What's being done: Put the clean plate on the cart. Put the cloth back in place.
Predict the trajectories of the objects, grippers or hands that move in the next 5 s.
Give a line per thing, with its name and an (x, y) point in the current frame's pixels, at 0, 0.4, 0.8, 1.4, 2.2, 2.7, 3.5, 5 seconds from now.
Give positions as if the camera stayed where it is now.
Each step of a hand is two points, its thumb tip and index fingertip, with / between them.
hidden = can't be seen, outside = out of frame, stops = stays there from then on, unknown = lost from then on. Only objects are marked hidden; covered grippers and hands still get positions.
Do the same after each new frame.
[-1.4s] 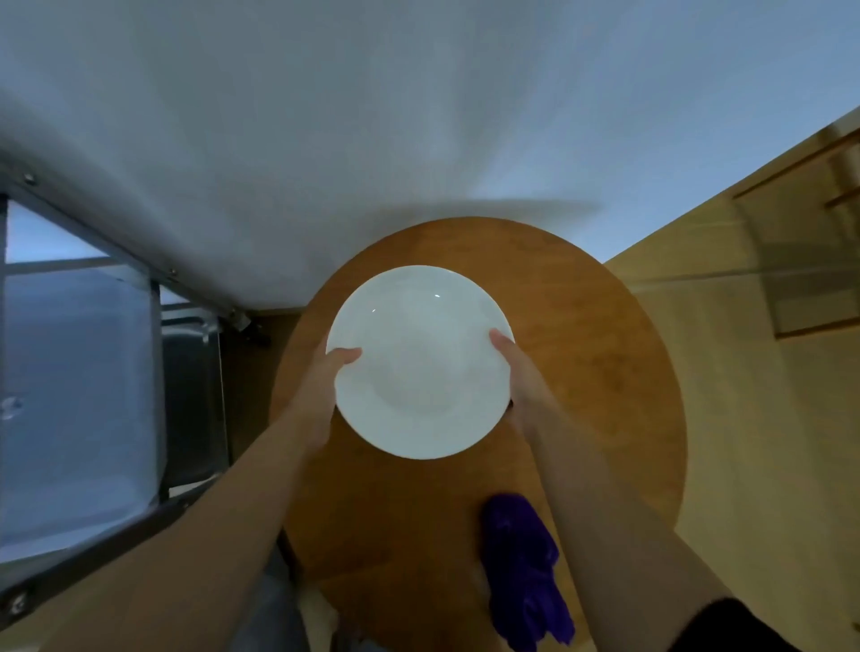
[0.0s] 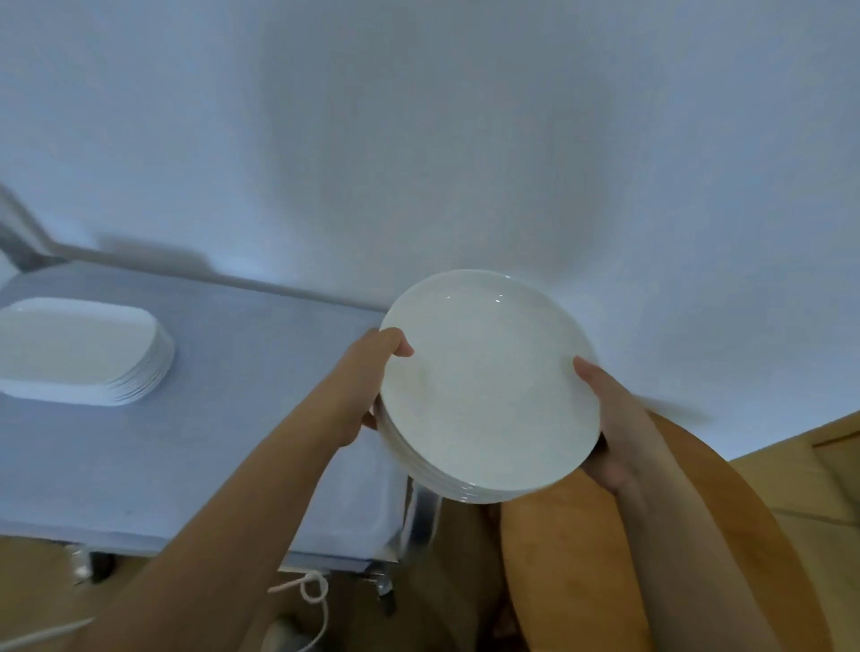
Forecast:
stack of round white plates: (488, 384) (306, 361) (285, 378) (280, 374) (245, 365) stops
purple cloth: outside outside outside outside outside outside outside (727, 381)
left hand: (404, 348)/(409, 351) (204, 330)/(210, 328) (198, 349)/(207, 349) (201, 350)/(209, 348) (416, 370)/(418, 334) (647, 568)/(632, 557) outside (774, 242)/(788, 264)
right hand: (570, 360)/(552, 367) (361, 331)/(356, 337) (334, 349)/(329, 355) (323, 347)/(318, 352) (437, 382)/(455, 362) (633, 568)/(642, 553) outside outside/(790, 332)

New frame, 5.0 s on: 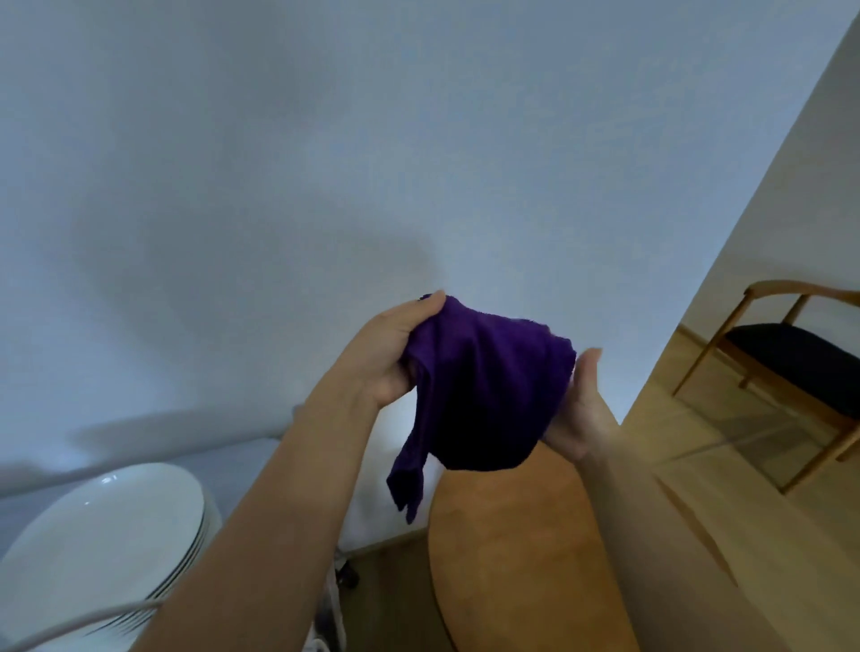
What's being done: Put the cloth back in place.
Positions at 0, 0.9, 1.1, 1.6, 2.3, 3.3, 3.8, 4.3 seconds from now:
purple cloth: (484, 390) (420, 420) (422, 419) (387, 420) (350, 400) (333, 440) (315, 512) (326, 525)
left hand: (447, 300)/(457, 310) (401, 386)/(399, 378) (364, 372)/(371, 375) (338, 380)/(318, 347) (277, 372)/(282, 368) (272, 376)/(276, 400) (254, 470)/(259, 482) (286, 482)/(278, 478)
right hand: (568, 333)/(500, 344) (444, 366)/(432, 354) (450, 357)/(466, 336) (432, 346)/(435, 343) (395, 338)/(394, 343) (382, 399)/(374, 399) (341, 442)/(341, 438) (338, 459)/(344, 451)

